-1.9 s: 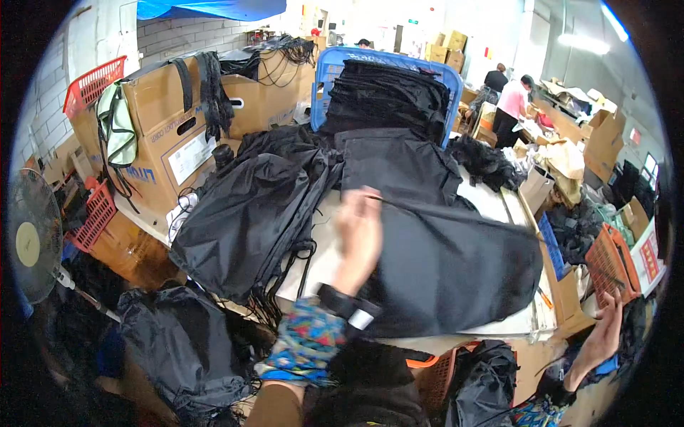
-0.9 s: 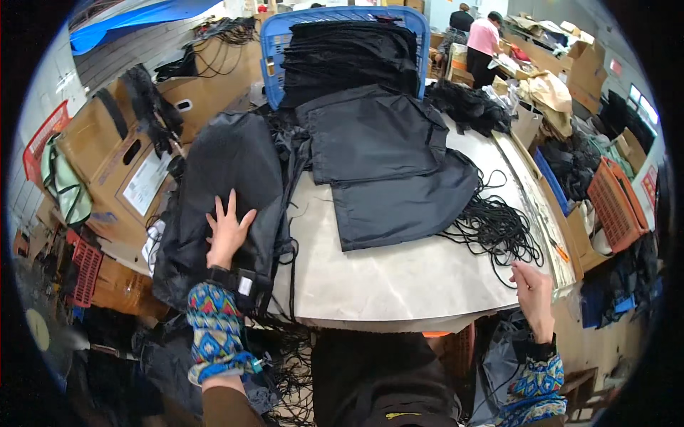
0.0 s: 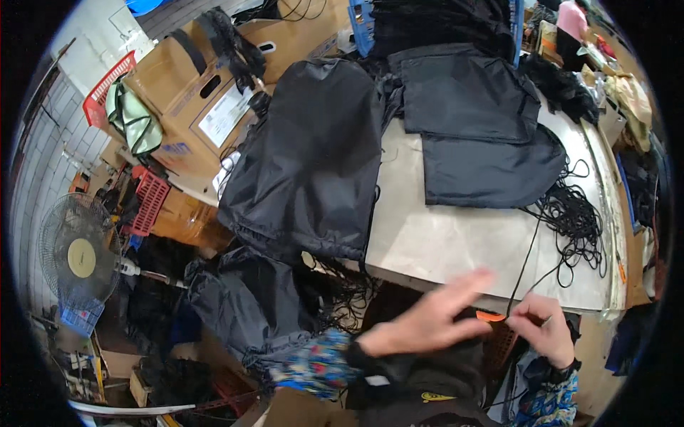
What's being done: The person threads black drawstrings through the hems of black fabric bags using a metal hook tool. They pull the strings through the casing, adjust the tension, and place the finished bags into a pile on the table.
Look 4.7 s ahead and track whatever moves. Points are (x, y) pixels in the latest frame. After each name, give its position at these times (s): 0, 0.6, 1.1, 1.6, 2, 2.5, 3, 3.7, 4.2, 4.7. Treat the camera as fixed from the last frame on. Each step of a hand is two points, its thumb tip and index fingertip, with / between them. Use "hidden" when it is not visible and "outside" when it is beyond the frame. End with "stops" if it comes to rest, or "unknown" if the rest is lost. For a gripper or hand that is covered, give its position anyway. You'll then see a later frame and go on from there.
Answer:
black fabric bag: (315, 160) (292, 177) (193, 134) (292, 205) (407, 224) (401, 211) (390, 213) (389, 215) (383, 210) (287, 177)
metal hook tool: (543, 320) (553, 329) (536, 324) (494, 318) (420, 270) (422, 275) (423, 277) (413, 278) (423, 279) (491, 288)
black drawstring: (522, 272) (516, 285) (508, 288) (503, 277) (513, 269) (514, 276) (513, 277) (507, 273) (510, 274) (500, 255)
left hand: (475, 320)/(486, 279) (312, 233)/(305, 222) (136, 185)/(160, 180) (257, 195)/(286, 189) (342, 284)/(332, 264) (346, 177)/(339, 152) (329, 171)/(316, 166) (370, 196)/(370, 180) (319, 227)/(310, 227) (315, 160)/(309, 136)
right hand: (519, 315)/(521, 315) (517, 330)/(522, 330) (504, 325)/(508, 326) (495, 321)/(498, 317) (442, 274)/(437, 245) (445, 278)/(440, 251) (446, 278)/(441, 250) (436, 279)/(428, 252) (439, 282)/(431, 258) (479, 303)/(472, 284)

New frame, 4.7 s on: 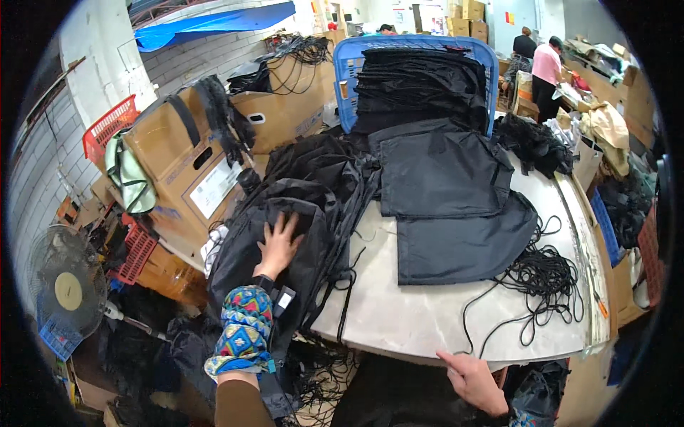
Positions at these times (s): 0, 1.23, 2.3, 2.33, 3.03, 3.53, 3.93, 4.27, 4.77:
black fabric bag: (267, 256) (280, 224) (283, 251) stops
metal hook tool: (460, 355) (468, 360) hidden hidden (506, 361) (456, 384) (445, 378) (438, 383) (438, 384)
black drawstring: (467, 326) (471, 321) (458, 357) (480, 343) (468, 367) (501, 373) stops
left hand: (294, 240)/(288, 217) (336, 222)/(336, 215) (384, 403)/(388, 410) (420, 398)/(424, 399) (407, 372)/(425, 352) (436, 382)/(445, 375) (424, 379)/(429, 367) (429, 384)/(433, 375) (426, 385)/(427, 378)
right hand: (448, 369)/(440, 353) (462, 366)/(466, 358) (540, 323)/(529, 313) (506, 344)/(494, 334) (482, 377)/(478, 358) (438, 395)/(431, 390) (453, 390)/(450, 383) (449, 394)/(446, 388) (449, 395)/(445, 389)

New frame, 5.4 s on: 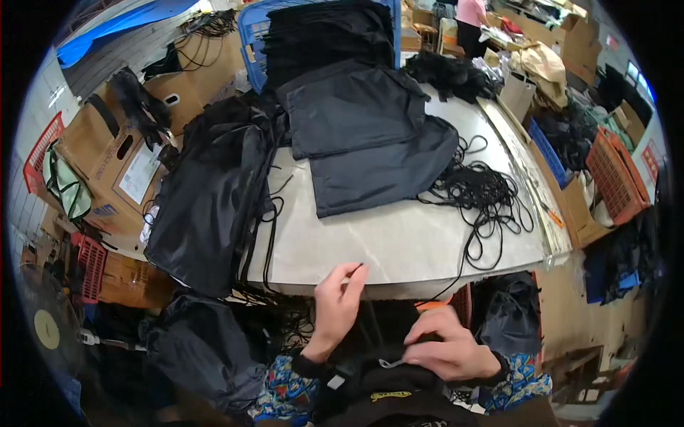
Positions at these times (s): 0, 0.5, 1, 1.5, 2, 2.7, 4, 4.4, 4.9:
black fabric bag: (381, 173) (395, 168) (409, 217) (421, 214) (443, 208) (444, 206) (415, 205) (417, 212) (456, 173)
metal hook tool: (393, 363) (448, 276) (432, 273) (427, 297) (426, 280) (424, 298) (457, 298) (452, 308) (547, 186)
black drawstring: (447, 288) (450, 261) (451, 270) (448, 285) (455, 274) (456, 279) (476, 266) (476, 268) (482, 259)
left hand: (363, 272)/(365, 271) (378, 253)/(375, 235) (367, 294)/(370, 297) (391, 291)/(388, 303) (407, 295)/(408, 295) (405, 281)/(413, 283) (393, 238)/(393, 255) (402, 252)/(401, 262) (407, 255)/(420, 233)
right hand: (415, 358)/(410, 354) (456, 283)/(452, 281) (425, 293)/(434, 281) (424, 306)/(430, 303) (422, 297)/(428, 286) (429, 312)/(433, 304) (465, 311)/(461, 302) (462, 319)/(459, 318) (510, 250)/(538, 203)

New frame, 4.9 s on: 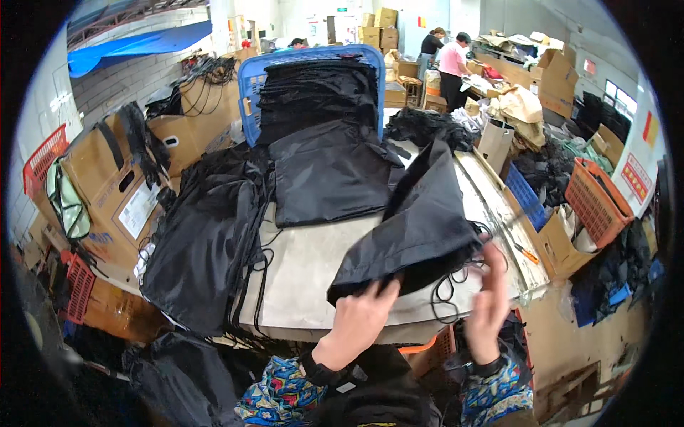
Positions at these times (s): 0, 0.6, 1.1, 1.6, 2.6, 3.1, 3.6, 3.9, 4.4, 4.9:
black fabric bag: (417, 230) (377, 264) (384, 262) (383, 262) (385, 261) (389, 262) (389, 248) (375, 242) (380, 260) (407, 249)
metal hook tool: (502, 230) (580, 340) (424, 332) (408, 344) (406, 343) (398, 340) (393, 338) (375, 334) (409, 343) (403, 340)
black drawstring: (447, 299) (481, 357) (449, 325) (444, 325) (437, 318) (437, 323) (464, 316) (411, 317) (401, 347) (315, 194)
left hand: (382, 301)/(392, 282) (325, 316)/(329, 304) (405, 332)/(402, 335) (393, 335)/(387, 336) (391, 320)/(394, 325) (388, 328)/(389, 330) (352, 310)/(352, 319) (331, 295)/(335, 306) (359, 300)/(365, 315) (397, 314)/(391, 315)
right hand: (471, 289)/(495, 245) (595, 325)/(593, 321) (417, 343)/(418, 336) (401, 344)/(401, 334) (412, 355)/(410, 340) (409, 353)/(407, 345) (421, 361)/(418, 354) (405, 361)/(404, 347) (417, 348)/(414, 341) (413, 334)/(409, 331)

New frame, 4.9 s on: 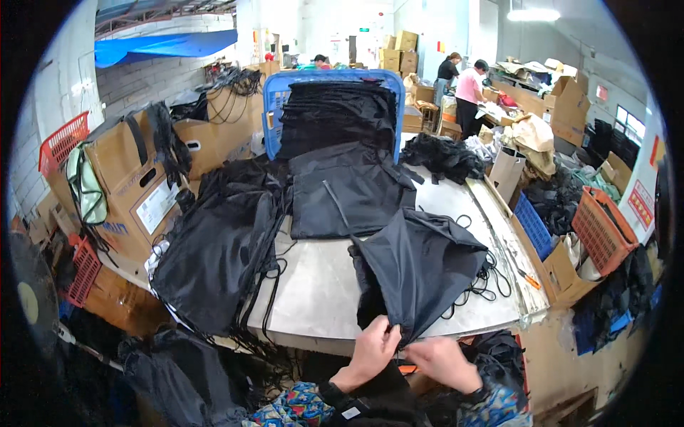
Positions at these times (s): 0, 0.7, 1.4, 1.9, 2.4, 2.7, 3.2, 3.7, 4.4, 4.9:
black fabric bag: (415, 267) (431, 277) (444, 294) (435, 299) (345, 258) (355, 257) (352, 258) (329, 252) stops
metal hook tool: (404, 352) (604, 271) (531, 303) (378, 336) (388, 318) (468, 300) (467, 268) (429, 339) (488, 299) (425, 348)
black drawstring: (340, 208) (539, 292) (363, 293) (344, 248) (313, 314) (306, 324) stops
black drawstring: hidden hidden hidden hidden hidden hidden (470, 280) (449, 306) (417, 327) (427, 333)
left hand: (401, 327)/(395, 328) (341, 297)/(355, 301) (334, 305)/(336, 302) (366, 282)/(355, 275) (290, 285)/(282, 265) (393, 313)/(395, 303) (327, 261)/(335, 263) (410, 344)/(423, 318) (316, 349)/(325, 353) (364, 352)/(371, 353)
right hand: (414, 347)/(411, 344) (604, 267)/(596, 265) (532, 305)/(533, 297) (373, 359)/(394, 328) (404, 333)/(402, 321) (466, 308)/(474, 297) (478, 277)/(477, 276) (433, 344)/(432, 341) (491, 305)/(492, 302) (414, 355)/(408, 355)

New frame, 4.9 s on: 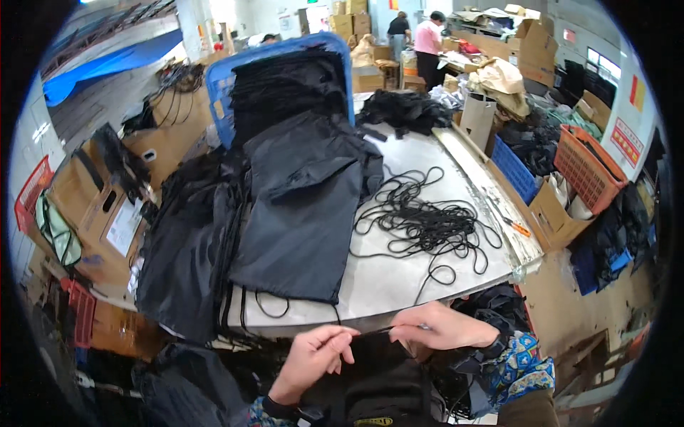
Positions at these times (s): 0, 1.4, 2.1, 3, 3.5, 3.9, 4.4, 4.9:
black fabric bag: (299, 230) (299, 230) (299, 230) (311, 231) (309, 258) (307, 261) (305, 260) (302, 258)
metal hook tool: (411, 326) (357, 334) (360, 346) (373, 300) (344, 302) (348, 303) (363, 329) (355, 323)
black drawstring: (411, 307) (458, 290) (460, 290) (466, 283) (463, 287) (459, 286) (368, 325) (364, 316)
left hand: (346, 337)/(356, 336) (338, 338)/(346, 333) (343, 339)/(350, 334) (333, 290)/(334, 302) (333, 312)/(338, 317) (334, 311)/(340, 316) (326, 307)/(331, 316) (324, 307)/(329, 316)
right hand: (400, 335)/(394, 334) (372, 349)/(363, 344) (378, 353)/(375, 347) (377, 328)/(379, 328) (357, 321)/(357, 313) (360, 322)/(360, 315) (376, 337)/(382, 337) (370, 334)/(369, 329)

